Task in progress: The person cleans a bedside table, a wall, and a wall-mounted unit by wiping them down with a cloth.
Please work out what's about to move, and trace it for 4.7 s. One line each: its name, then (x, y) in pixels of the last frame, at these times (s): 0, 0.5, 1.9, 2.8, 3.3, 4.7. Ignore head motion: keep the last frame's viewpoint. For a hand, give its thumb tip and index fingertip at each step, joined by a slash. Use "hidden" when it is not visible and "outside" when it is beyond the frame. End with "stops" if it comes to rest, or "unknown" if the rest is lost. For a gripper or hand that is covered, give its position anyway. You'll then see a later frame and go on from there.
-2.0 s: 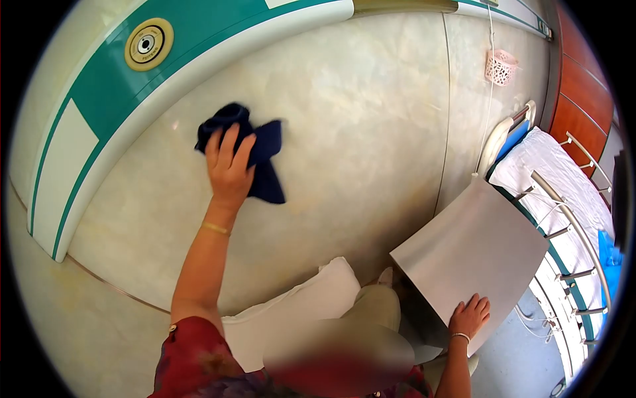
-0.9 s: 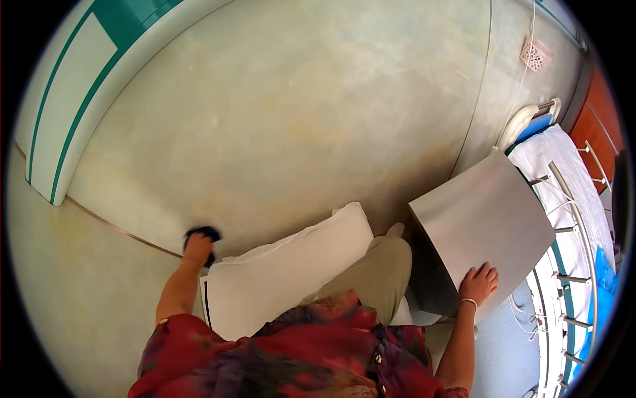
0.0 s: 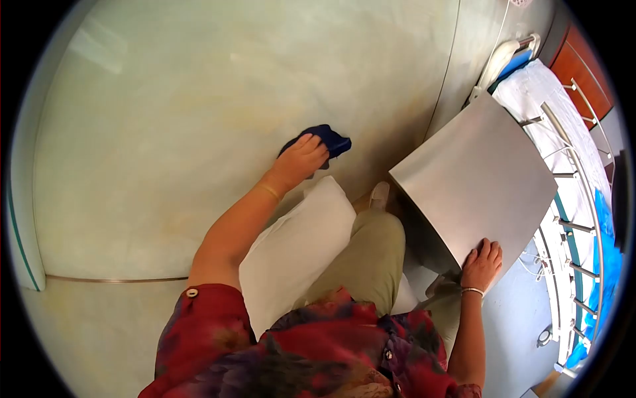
dark blue cloth: (321, 144) (362, 162) (379, 198) (347, 163) (466, 243) (357, 246)
left hand: (317, 161)/(327, 153) (354, 175)/(356, 171) (375, 189)/(368, 190) (382, 149)/(387, 161) (447, 214)/(458, 217) (339, 239)/(347, 219)
right hand: (476, 252)/(487, 240) (476, 251)/(487, 238) (475, 251)/(487, 238) (479, 247)/(491, 234) (508, 232)/(522, 216) (413, 249)/(422, 233)

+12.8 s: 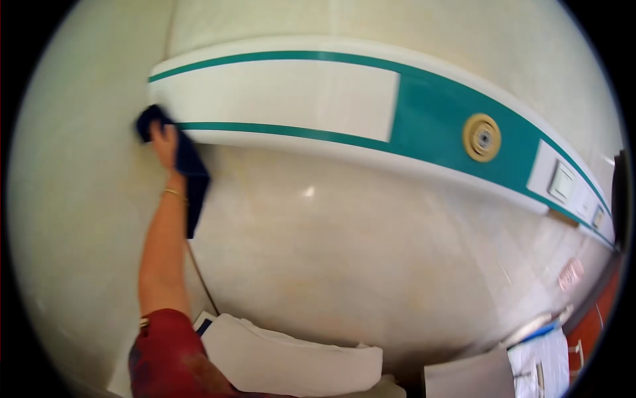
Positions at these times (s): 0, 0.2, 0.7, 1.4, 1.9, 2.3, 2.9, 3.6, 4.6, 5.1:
dark blue cloth: hidden (177, 144) (331, 128) (536, 211) (495, 377) outside outside outside outside outside

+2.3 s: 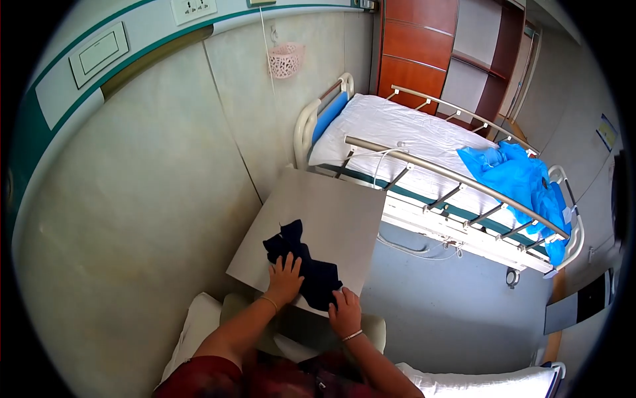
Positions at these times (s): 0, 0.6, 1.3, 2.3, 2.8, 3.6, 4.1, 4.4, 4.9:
dark blue cloth: (305, 267) (302, 276) (331, 243) (367, 209) (344, 276) (321, 179) (267, 211) (253, 249) (289, 275)
left hand: (302, 278)/(300, 259) (272, 278)/(271, 265) (262, 255)/(249, 246) (261, 256)/(248, 245) (259, 256)/(247, 247) (261, 257)/(248, 244) (259, 255)/(242, 243) (241, 257)/(230, 249) (289, 290)/(280, 273)
right hand: (333, 303)/(336, 291) (298, 300)/(301, 287) (340, 253)/(345, 238) (367, 235)/(377, 226) (331, 310)/(337, 295) (307, 184)/(315, 175) (257, 227)/(255, 214) (253, 268)/(247, 254) (307, 310)/(298, 296)

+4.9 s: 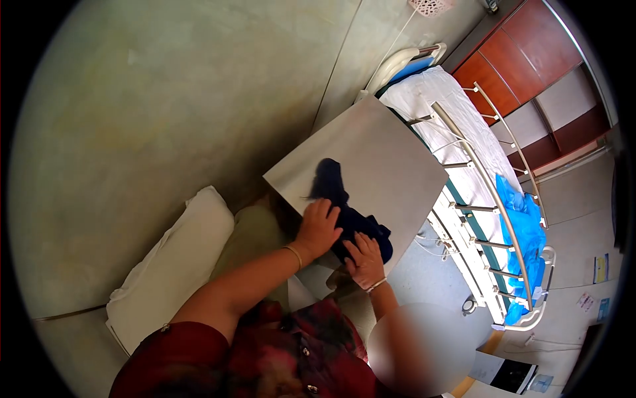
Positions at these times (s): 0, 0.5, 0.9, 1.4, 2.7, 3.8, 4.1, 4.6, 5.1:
dark blue cloth: (346, 214) (338, 200) (343, 197) (370, 122) (443, 179) (362, 109) (332, 133) (284, 150) (303, 35)
left hand: (338, 231)/(338, 208) (319, 214)/(324, 199) (351, 224)/(346, 196) (374, 137)/(373, 121) (447, 187)/(446, 184) (359, 108)/(346, 109) (326, 134)/(311, 134) (276, 135)/(275, 127) (291, 39)/(295, 34)
right hand: (347, 260)/(346, 242) (336, 228)/(335, 213) (397, 227)/(407, 215) stops

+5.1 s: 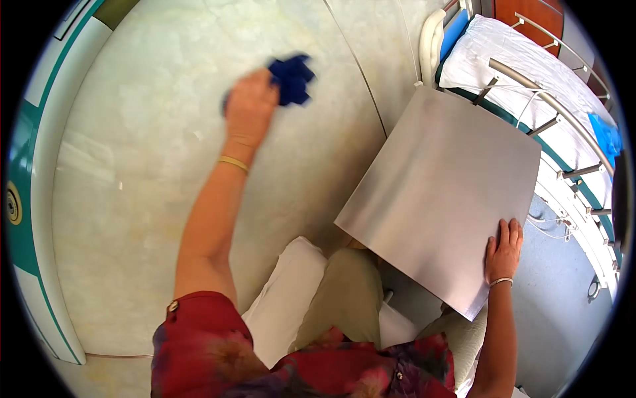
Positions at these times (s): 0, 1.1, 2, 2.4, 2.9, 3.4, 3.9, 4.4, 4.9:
dark blue cloth: (281, 82) outside (304, 225) (342, 180) (464, 243) (441, 204) (407, 71) (390, 72) (356, 13)
left hand: (273, 93)/(273, 85) outside (306, 231)/(304, 229) (329, 200)/(331, 181) (432, 253)/(433, 228) (445, 230)/(449, 202) (403, 76)/(402, 64) (394, 81)/(392, 80) (360, 22)/(363, 17)
right hand: (495, 239)/(505, 220) (495, 242)/(504, 221) (492, 241)/(504, 222) (493, 243)/(504, 226) (438, 277)/(456, 248) (499, 204)/(509, 187) (502, 197)/(512, 179) stops

